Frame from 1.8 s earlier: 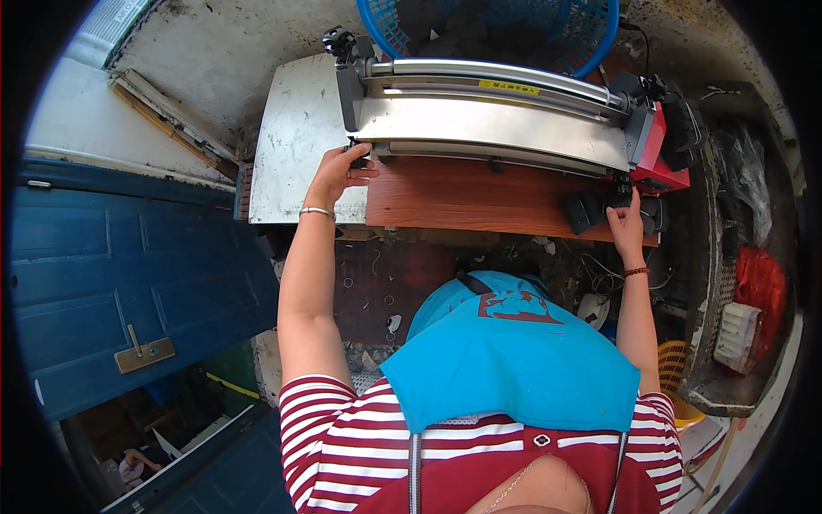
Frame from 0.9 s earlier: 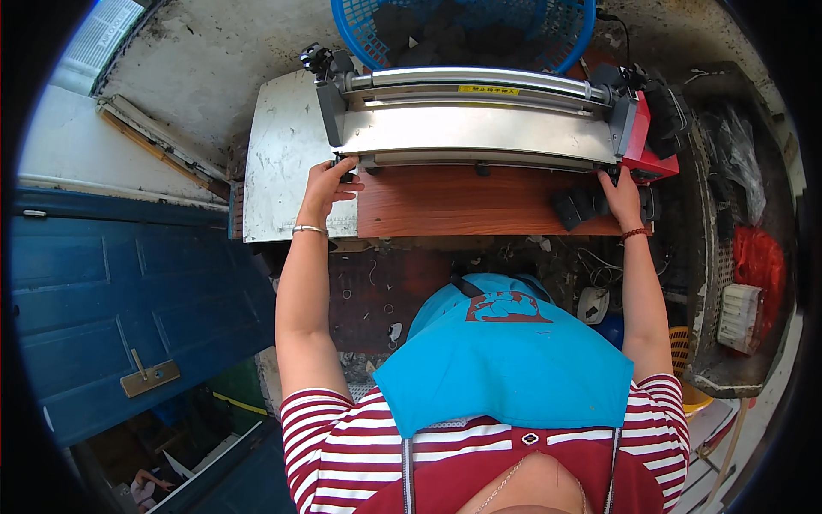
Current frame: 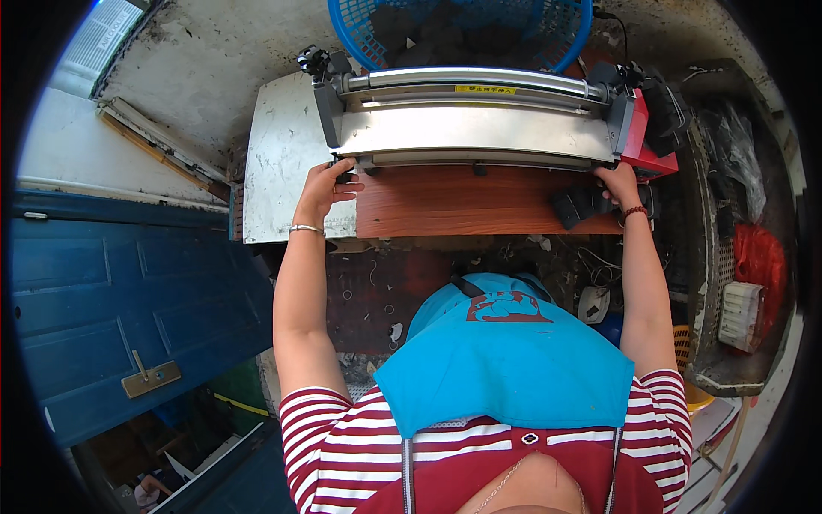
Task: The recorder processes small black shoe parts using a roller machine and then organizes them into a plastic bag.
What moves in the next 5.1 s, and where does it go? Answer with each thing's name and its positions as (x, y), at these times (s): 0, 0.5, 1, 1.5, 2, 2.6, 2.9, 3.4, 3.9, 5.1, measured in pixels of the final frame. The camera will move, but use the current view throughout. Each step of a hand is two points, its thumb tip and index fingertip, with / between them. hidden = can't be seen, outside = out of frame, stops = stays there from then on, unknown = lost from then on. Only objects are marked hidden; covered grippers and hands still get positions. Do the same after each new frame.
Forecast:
stack of black shoe parts: (566, 209) (566, 209) (566, 209) (566, 209) (566, 209) (569, 209) (562, 206) (516, 208) (523, 210) (533, 233)
white rubber band: hidden hidden hidden hidden hidden hidden hidden (519, 213) (528, 207) (538, 226)
left hand: (351, 161)/(351, 167) (350, 160)/(348, 167) (351, 159)/(349, 166) (350, 158)/(349, 166) (351, 161)/(349, 167) (347, 159)/(347, 166) (346, 167)/(351, 173) (516, 239)/(512, 186) (520, 217)/(525, 211) (522, 231)/(531, 239)
right hand: (595, 170)/(603, 184) (593, 169)/(607, 175) (593, 168)/(608, 172) (593, 169)/(608, 173) (592, 169)/(608, 175) (583, 224)/(593, 204) (561, 229)/(574, 202) (532, 240)/(529, 214) (538, 226)/(539, 217) (545, 208)/(546, 213)

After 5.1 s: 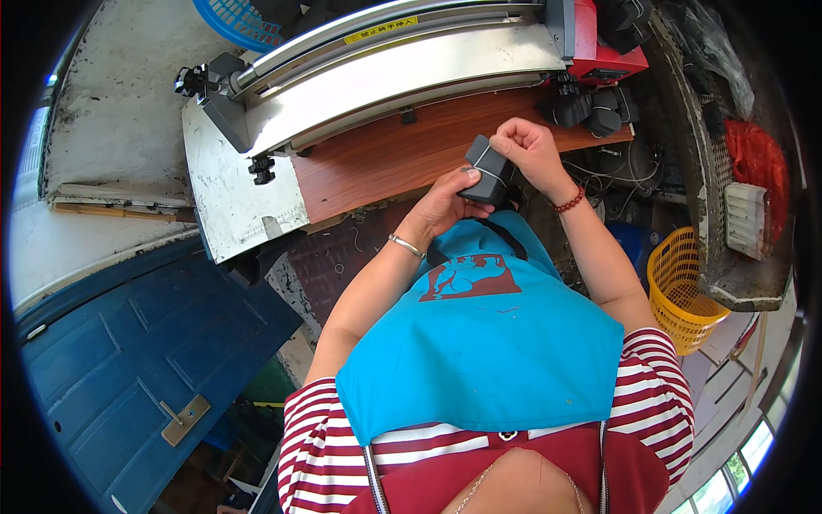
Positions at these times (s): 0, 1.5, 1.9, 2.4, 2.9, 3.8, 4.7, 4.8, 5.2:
stack of black shoe parts: (487, 171) (485, 165) (484, 145) (479, 135) (484, 135) (472, 115) (370, 84) (363, 88) (360, 89)
white rubber band: (488, 163) (530, 120) (540, 105) stops
flat black shoe part: hidden hidden hidden hidden hidden hidden (406, 59) (400, 64) (392, 71)
left hand: (473, 171)/(489, 176) (481, 172)/(484, 167) (486, 148)/(478, 149) (476, 137)/(472, 137) (476, 141)/(470, 124) (477, 107)/(490, 108) (376, 77)/(384, 63) (367, 77)/(376, 65) (364, 81)/(368, 68)
right hand: (494, 139)/(498, 144) (534, 121)/(537, 121) (515, 140)/(513, 133) (484, 149)/(496, 133) (499, 141)/(495, 136) (505, 113)/(492, 116) (432, 65)/(429, 75) (425, 65)/(424, 77) (415, 71)/(417, 83)

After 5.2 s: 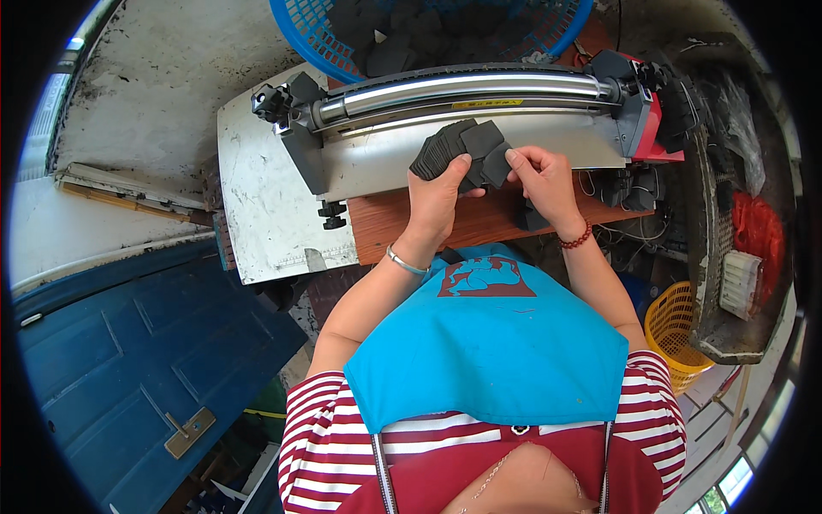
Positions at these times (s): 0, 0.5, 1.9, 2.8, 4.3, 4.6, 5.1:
flat black shoe part: (488, 149) (502, 129) hidden hidden hidden hidden hidden
flat black shoe part: hidden hidden hidden hidden (473, 143) (502, 113) hidden
left hand: (465, 156)/(467, 140) (453, 158)/(452, 141) (465, 157)/(466, 140) (453, 155)/(454, 140) (447, 148)/(452, 135) (458, 146)/(464, 138) (454, 145)/(458, 135)
right hand: (509, 154)/(505, 162) (519, 124)/(523, 139) (499, 155)/(503, 169) (497, 155)/(501, 173) (498, 147)/(506, 163) (498, 128)/(506, 147) (514, 126)/(525, 149)

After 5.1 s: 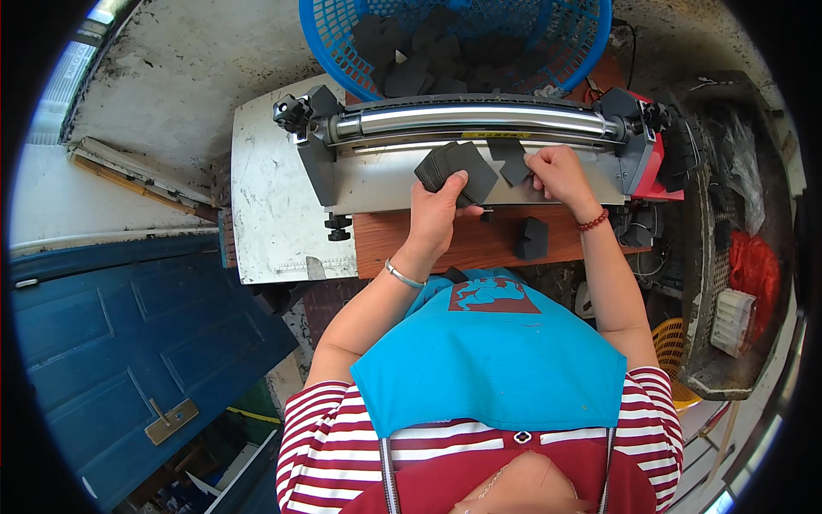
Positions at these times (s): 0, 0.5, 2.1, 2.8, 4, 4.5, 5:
stack of black shoe parts: (456, 171) (445, 171) (452, 171) (445, 172) (450, 174) (439, 172) (438, 174)
left hand: (462, 172)/(466, 163) (452, 171)/(461, 161) (456, 168)/(468, 166) (467, 173)/(465, 164) (450, 170)/(466, 158) (437, 166)/(463, 160) (433, 165)/(458, 161)
right hand: (521, 158)/(529, 181) (499, 176)/(504, 194) (502, 177)/(509, 198) (512, 180)/(521, 203) (498, 184)/(503, 200) stops

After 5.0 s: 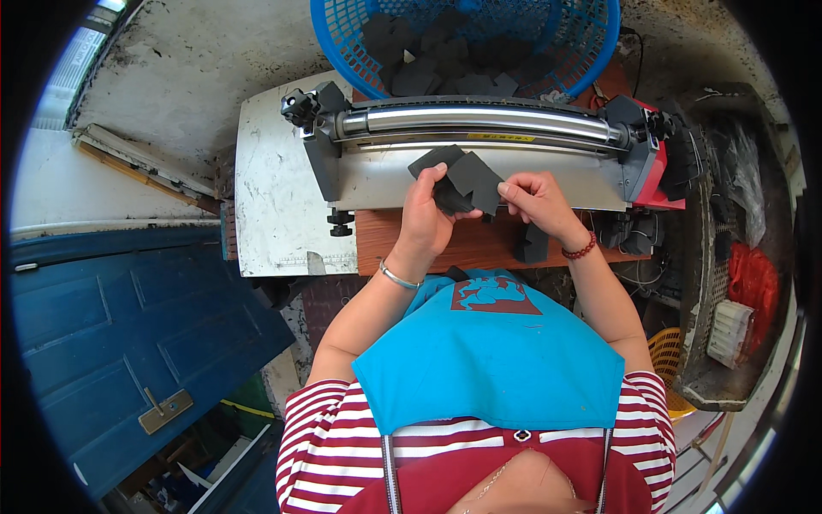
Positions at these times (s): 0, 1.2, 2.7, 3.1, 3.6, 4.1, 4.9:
stack of black shoe parts: (442, 173) (442, 174) (443, 169) (442, 174) (449, 174) (471, 183) (496, 180)
flat black shoe part: hidden hidden (478, 183) (506, 172) hidden hidden hidden
left hand: (438, 165)/(463, 162) (442, 167)/(464, 161) (461, 173)/(466, 166) (448, 177)/(452, 162) (455, 172)/(466, 161) (471, 173)/(485, 177) (489, 184)/(480, 175)
right hand: (501, 186)/(501, 203) (504, 185)/(502, 197) (496, 191)/(498, 199) (525, 178)/(526, 193) (522, 173)/(528, 193) (489, 187)/(488, 191) (499, 201)/(499, 207)

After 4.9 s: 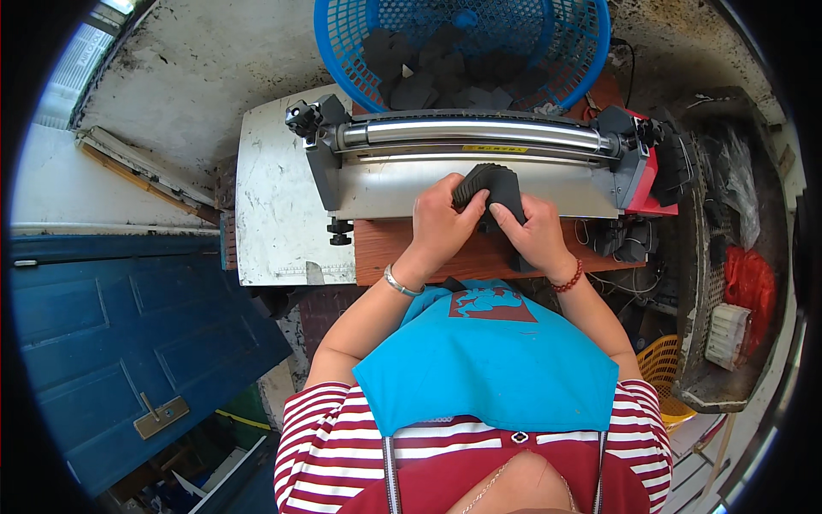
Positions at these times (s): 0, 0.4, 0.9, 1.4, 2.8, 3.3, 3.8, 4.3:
stack of black shoe parts: (491, 190) (477, 189) (461, 188) (459, 182) (468, 186) stops
left hand: (483, 194)/(475, 186) (476, 183)/(482, 183) (458, 183)/(466, 185) (451, 179)/(464, 181) (466, 184)/(481, 190) (459, 184)/(476, 199) stops
right hand: (494, 210)/(494, 215) (510, 198)/(508, 220) (525, 186)/(528, 211) (522, 183)/(526, 206) (504, 187)/(510, 204) (529, 172)/(532, 189) (519, 183)/(524, 199) (506, 186)/(511, 200)

